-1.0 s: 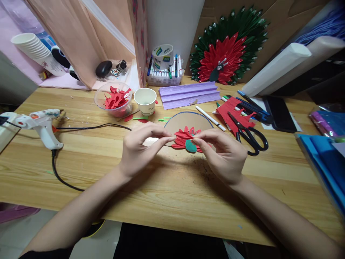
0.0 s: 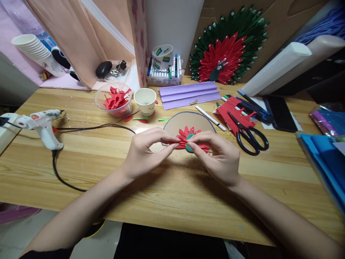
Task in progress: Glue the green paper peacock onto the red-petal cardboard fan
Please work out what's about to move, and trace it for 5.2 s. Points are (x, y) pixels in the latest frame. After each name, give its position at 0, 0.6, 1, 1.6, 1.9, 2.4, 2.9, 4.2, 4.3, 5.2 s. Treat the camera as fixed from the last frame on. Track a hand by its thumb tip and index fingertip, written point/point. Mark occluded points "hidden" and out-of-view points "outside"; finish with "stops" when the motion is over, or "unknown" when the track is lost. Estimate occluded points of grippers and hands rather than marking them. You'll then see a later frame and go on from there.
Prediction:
left hand: (178, 146)/(182, 143) (172, 147)/(176, 145) (167, 143)/(169, 143) (179, 145)/(181, 140) (179, 147)/(182, 143) (179, 147)/(182, 142) (178, 143)/(181, 138) (175, 141)/(175, 141) (175, 140)/(175, 141) (174, 148)/(181, 145)

